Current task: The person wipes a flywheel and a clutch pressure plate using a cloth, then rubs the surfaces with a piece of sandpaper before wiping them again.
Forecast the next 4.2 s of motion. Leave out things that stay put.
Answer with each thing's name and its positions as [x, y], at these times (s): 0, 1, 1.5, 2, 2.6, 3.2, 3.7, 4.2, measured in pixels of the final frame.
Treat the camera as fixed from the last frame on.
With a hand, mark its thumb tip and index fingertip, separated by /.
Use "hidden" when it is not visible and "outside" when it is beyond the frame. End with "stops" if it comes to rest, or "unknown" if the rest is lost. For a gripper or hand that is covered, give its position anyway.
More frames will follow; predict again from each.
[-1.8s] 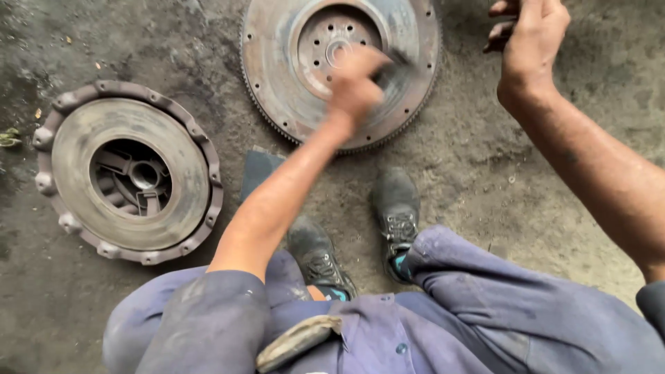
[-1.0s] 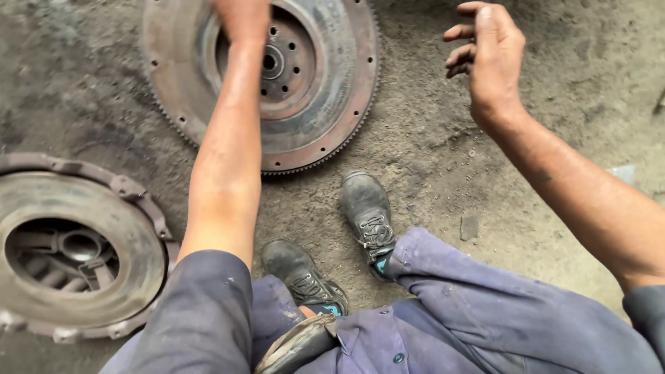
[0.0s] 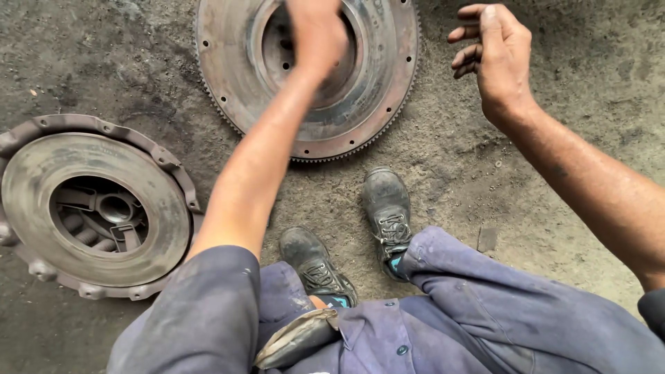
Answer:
black cloth rag: [321, 142] [309, 76] [336, 185] [300, 77] [394, 114] [454, 110] [468, 98] [483, 84]
right hand: [492, 7]/[464, 14] [474, 9]/[445, 22] [479, 14]/[452, 28] [450, 25]/[426, 44] [419, 35]/[404, 44] [454, 67]/[456, 67] unknown

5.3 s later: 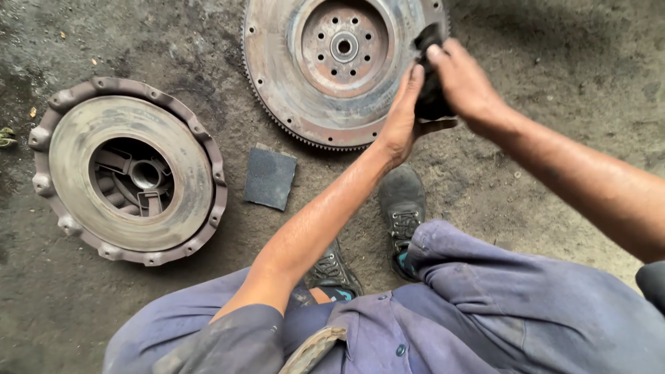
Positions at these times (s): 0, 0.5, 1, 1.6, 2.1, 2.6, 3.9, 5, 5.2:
black cloth rag: [432, 81] [238, 42] outside [271, 22] [389, 174] [291, 56] [353, 130] [298, 74] [298, 66]
left hand: [414, 74]/[426, 62] [260, 49]/[230, 38] outside [273, 55]/[273, 41] [374, 171]/[386, 158] [292, 86]/[291, 64] [277, 204]/[282, 187] [280, 265]/[294, 255] [289, 258]/[300, 249]
right hand: [435, 50]/[427, 58] [424, 34]/[405, 48] [448, 35]/[432, 33] [469, 26]/[449, 27] [462, 20]/[442, 24] [469, 15]/[446, 23] [347, 133]/[343, 110] [274, 70]/[274, 37] [276, 62]/[287, 45]

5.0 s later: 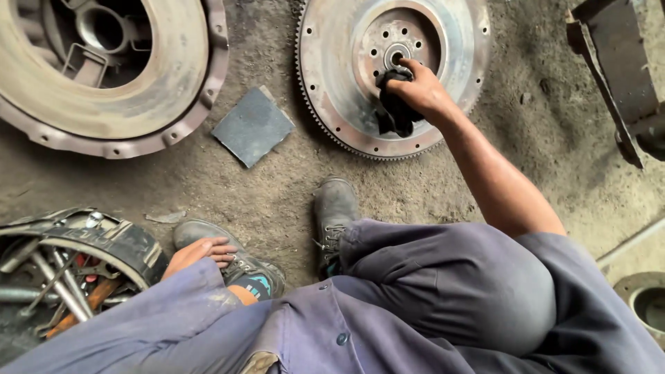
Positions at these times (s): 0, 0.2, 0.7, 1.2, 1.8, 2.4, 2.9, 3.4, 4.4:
black cloth rag: [397, 104] [394, 95] [416, 103] [383, 101] [272, 142] [274, 146] [329, 80] [274, 14] [251, 2]
left hand: [207, 244]/[225, 240] [221, 241]/[235, 238] [236, 242]/[247, 238] [261, 233]/[264, 231] [210, 242]/[194, 225] [237, 248]/[227, 236] [162, 193]/[129, 164] [142, 72]/[72, 54] outside
right hand: [391, 85]/[400, 58] [390, 79]/[394, 70] [398, 94]/[401, 69] [375, 89]/[373, 67] [271, 145]/[223, 86] [279, 153]/[239, 96] [310, 87]/[282, 51] [271, 15]/outside [259, 14]/outside

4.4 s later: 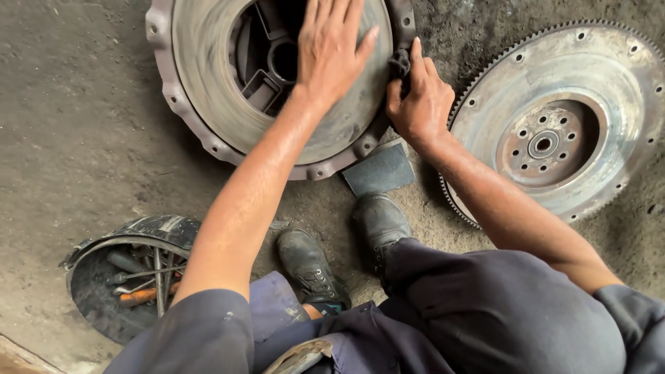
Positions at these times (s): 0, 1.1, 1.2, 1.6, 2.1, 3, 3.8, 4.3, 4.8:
black cloth rag: [399, 69] [399, 60] [398, 59] [395, 59] [389, 112] [399, 86] [392, 90] [391, 95] [427, 81]
right hand: [400, 81]/[421, 36] [401, 76]/[422, 31] [401, 76]/[421, 31] [399, 73]/[419, 31] [396, 105]/[408, 68] [397, 95]/[418, 56] [391, 100]/[413, 60] [389, 104]/[410, 67] [395, 83]/[417, 37]

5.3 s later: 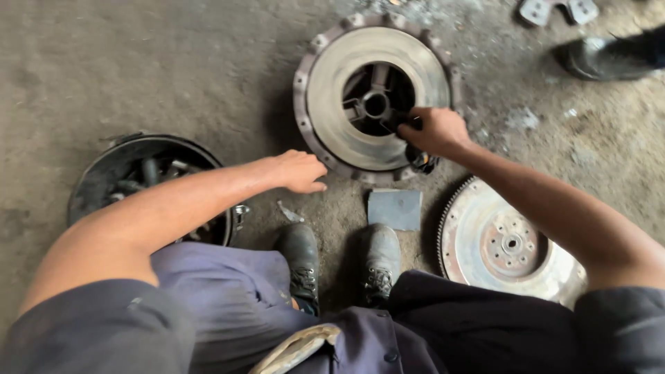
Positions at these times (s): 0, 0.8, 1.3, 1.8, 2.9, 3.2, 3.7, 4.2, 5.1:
black cloth rag: [416, 145] [365, 161] [375, 115] [347, 122] [315, 120] [344, 169] [311, 133] [321, 144] [339, 65]
left hand: [324, 190]/[320, 179] [368, 144]/[356, 122] [377, 134]/[378, 87] [348, 137]/[341, 107] [323, 142]/[332, 119] [323, 194]/[348, 173] [299, 151]/[318, 131] [303, 164]/[326, 144] [328, 79]/[339, 49]
right hand: [400, 130]/[408, 120] [371, 174]/[371, 153] [379, 91]/[349, 103] [381, 148]/[384, 123] [389, 175]/[404, 134] [385, 181]/[405, 129] [384, 183]/[404, 130] [386, 182]/[407, 129] [385, 168]/[408, 115]

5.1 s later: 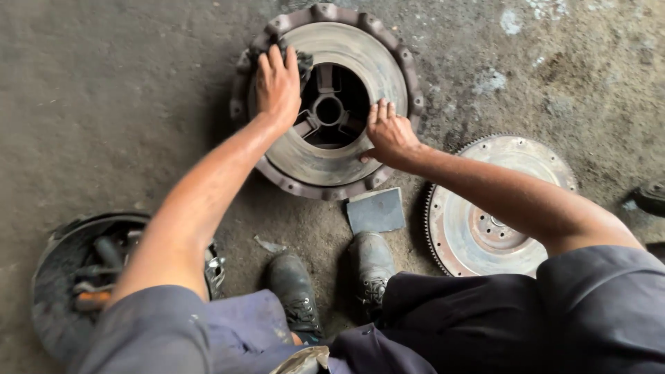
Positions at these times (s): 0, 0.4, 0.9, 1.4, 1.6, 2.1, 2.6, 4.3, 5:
black cloth rag: [293, 62] [386, 63] [359, 137] [271, 170] [272, 166] [266, 118] [289, 179] [222, 134] [331, 143]
grey sandpaper piece: [375, 212] [375, 212] [375, 212] [375, 212] [375, 212] [349, 188] [357, 194] [201, 214] [201, 214]
left hand: [285, 80]/[289, 45] [374, 73]/[394, 50] [341, 138]/[368, 131] [252, 170]/[280, 161] [256, 165]/[279, 156] [259, 143]/[271, 117] [281, 182]/[290, 172] [243, 92]/[228, 93] [309, 141]/[301, 147]
right hand: [364, 162]/[377, 102] [362, 154]/[375, 99] [402, 116]/[393, 116] [379, 176]/[361, 162] [371, 187]/[356, 166] [370, 184]/[368, 179] [367, 185]/[365, 174] [270, 195]/[267, 177] [336, 155]/[333, 136]

